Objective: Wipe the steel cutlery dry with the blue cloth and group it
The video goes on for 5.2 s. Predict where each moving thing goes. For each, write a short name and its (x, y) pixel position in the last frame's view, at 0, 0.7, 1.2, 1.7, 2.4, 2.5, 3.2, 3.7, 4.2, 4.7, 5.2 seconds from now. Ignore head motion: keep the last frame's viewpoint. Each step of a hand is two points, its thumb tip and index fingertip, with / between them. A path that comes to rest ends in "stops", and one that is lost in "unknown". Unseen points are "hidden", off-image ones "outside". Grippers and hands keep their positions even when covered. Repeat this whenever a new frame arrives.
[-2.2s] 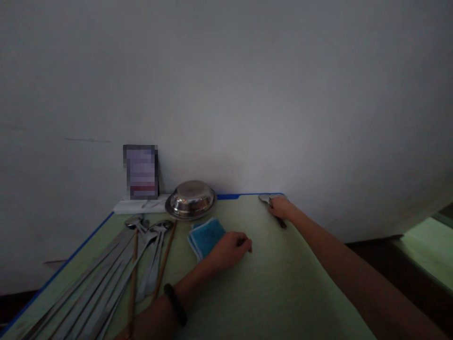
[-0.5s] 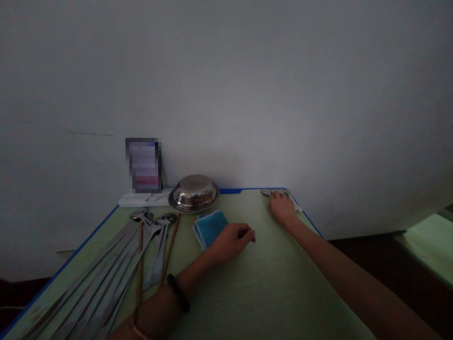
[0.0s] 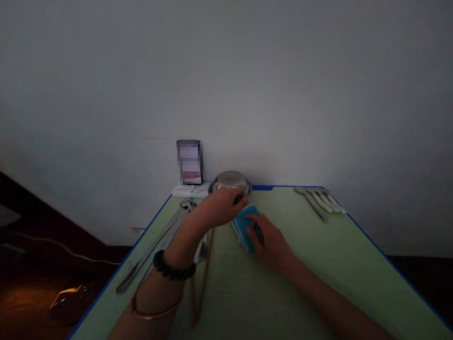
blue cloth: (246, 227) (245, 223) (243, 224) (239, 229) (239, 229) (239, 229) (235, 229) (235, 230) (235, 229) (247, 225) (283, 185)
long steel spoon: hidden hidden hidden hidden hidden hidden hidden hidden hidden (169, 230) (218, 200)
wooden chopstick: (194, 288) (194, 288) (196, 283) (197, 279) (201, 283) (205, 279) (213, 277) (188, 278) (182, 284) (199, 263) (199, 263)
left hand: (246, 200)/(241, 206) (197, 222)/(191, 221) (196, 213)/(190, 220) (202, 215)/(194, 205) (200, 215)/(192, 205) (198, 217)/(190, 205) (213, 240)/(195, 233) (198, 229)/(194, 228) (206, 228)/(199, 229) (182, 221)/(169, 236) (213, 209)/(211, 223)
right hand: (251, 227)/(247, 217) (239, 238)/(236, 230) (239, 241)/(235, 232) (234, 250)/(228, 239) (235, 250)/(229, 239) (235, 250)/(229, 239) (233, 255)/(224, 247) (234, 255)/(225, 247) (234, 255)/(226, 247) (248, 243)/(245, 237) (295, 173)/(296, 179)

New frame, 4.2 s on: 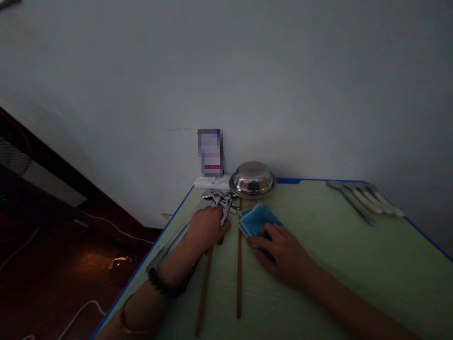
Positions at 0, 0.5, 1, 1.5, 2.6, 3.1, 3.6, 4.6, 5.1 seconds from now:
blue cloth: (259, 224) (272, 220) (321, 177) (335, 161) (300, 166) (330, 156) (332, 159) (297, 166) (309, 163)
long steel spoon: hidden (193, 219) (242, 191) (255, 189) (282, 166) (314, 173) (311, 192) (307, 168) (312, 195)
wooden chopstick: (206, 276) (240, 256) stops
left hand: (228, 220)/(221, 220) (205, 211)/(193, 225) (237, 201)/(234, 216) (249, 187)/(238, 205) (275, 173)/(261, 195) (305, 185)/(296, 210) (310, 212)/(302, 233) (298, 184)/(292, 209) (303, 219)/(293, 237)
right hand: (258, 251)/(249, 241) (273, 240)/(269, 233) (339, 162)/(339, 169) (342, 156)/(342, 165) (311, 157)/(304, 145) (354, 133)/(337, 161) (360, 138)/(336, 152) (316, 158)/(300, 171) (329, 156)/(321, 159)

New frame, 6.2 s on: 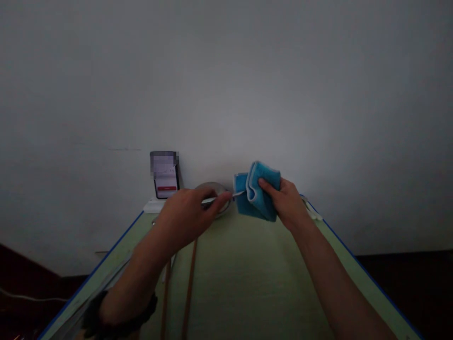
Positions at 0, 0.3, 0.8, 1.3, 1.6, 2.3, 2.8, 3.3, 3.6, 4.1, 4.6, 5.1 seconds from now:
blue cloth: (258, 191) (263, 214) (263, 232) (261, 187) (248, 187) (265, 182) (261, 201) (264, 267) (252, 251) (256, 187) (254, 195) (240, 194)
long steel spoon: (238, 195) (236, 205) (233, 213) (238, 187) (248, 191) (246, 206) (238, 198) (229, 216) (224, 226) (242, 205) (227, 195) (240, 199)
left hand: (231, 200)/(219, 213) (226, 206)/(215, 217) (231, 216)/(221, 229) (215, 192)/(212, 208) (239, 205)/(237, 217) (235, 229)/(229, 236) (226, 203)/(214, 221) unknown
right hand: (258, 182)/(257, 183) (258, 202)/(261, 209) (251, 225)/(250, 224) (266, 177)/(263, 179) (259, 176)/(252, 177) (272, 172)/(269, 170) (264, 189)/(260, 183) (249, 253)/(248, 254) (242, 238)/(243, 241) (267, 174)/(259, 174) (263, 181)/(263, 194) (249, 185)/(244, 192)

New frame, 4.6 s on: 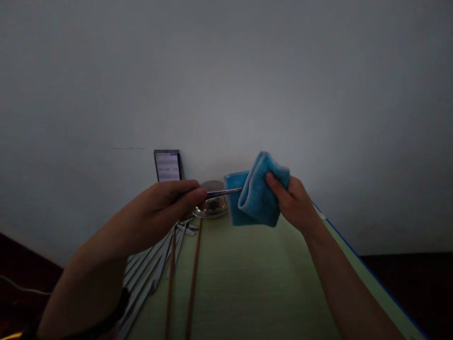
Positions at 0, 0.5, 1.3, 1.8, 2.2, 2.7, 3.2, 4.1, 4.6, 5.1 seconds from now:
blue cloth: (258, 192) (244, 191) (260, 184) (259, 185) (279, 174) (273, 181) (256, 188) (257, 183) (250, 189) (244, 193)
long steel spoon: (231, 191) (243, 196) (261, 188) (259, 198) (259, 195) (249, 192) (236, 192) (232, 201) (228, 207) (222, 207)
left hand: (205, 196)/(200, 213) (239, 207)/(240, 210) (249, 218)/(248, 232) (257, 218)/(248, 233) (247, 214)/(238, 232) (239, 201)/(228, 220) (229, 200)/(215, 219) (222, 215)/(210, 233) (227, 213)/(211, 232) (233, 207)/(221, 226)
right hand: (266, 178)/(267, 191) (253, 181)/(247, 189) (275, 172)/(267, 178) (274, 174)/(266, 178) (290, 165)/(286, 165) (283, 168)/(274, 177) (262, 178)/(261, 173) (275, 167)/(267, 166) (259, 177)/(258, 173) (255, 182)/(252, 181)

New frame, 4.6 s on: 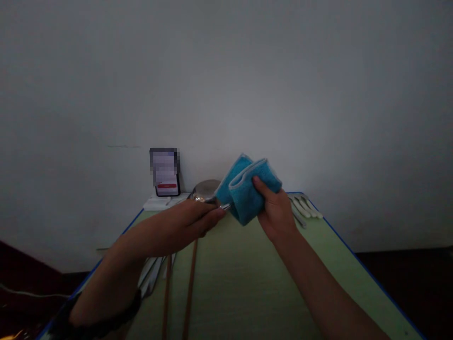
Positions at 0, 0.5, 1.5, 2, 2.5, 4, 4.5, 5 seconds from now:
blue cloth: (248, 188) (242, 193) (233, 241) (226, 242) (224, 240) (238, 235) (233, 248) (228, 245)
long steel spoon: (225, 207) (219, 207) (207, 206) (208, 207) (200, 204) (197, 212) (200, 216) (206, 216)
left hand: (224, 213)/(208, 232) (230, 207)/(219, 226) (164, 150)/(187, 171) (170, 158)/(193, 189) (155, 157)/(179, 186) (148, 161)/(151, 189) (163, 162)/(163, 191) (184, 168)/(189, 192)
right hand: (258, 176)/(256, 172) (253, 181)/(250, 180) (225, 225)/(232, 235) (214, 219)/(226, 235) (215, 223)/(230, 234) (226, 222)/(238, 229) (222, 234)/(230, 239) (216, 229)/(228, 238)

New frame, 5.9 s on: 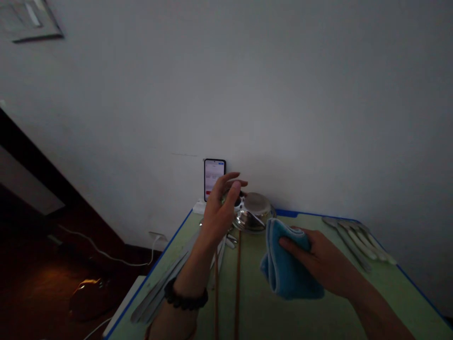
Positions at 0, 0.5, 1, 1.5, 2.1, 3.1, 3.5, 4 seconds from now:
blue cloth: (290, 262) (260, 253) (267, 267) (289, 285) (283, 289) (295, 300) stops
long steel spoon: (263, 224) (252, 221) (241, 218) (252, 233) (282, 250) (350, 239) stops
left hand: (239, 183)/(243, 179) (236, 188)/(245, 202) (228, 185)/(236, 202) (225, 183)/(233, 201) (247, 192)/(262, 209) (297, 273)/(291, 264) stops
right hand: (281, 239)/(278, 247) (241, 219)/(238, 218) (252, 232)/(251, 235) (275, 254)/(278, 267) (298, 249)/(271, 247) (355, 235)/(351, 236) (356, 242)/(351, 242) (356, 242)/(351, 243)

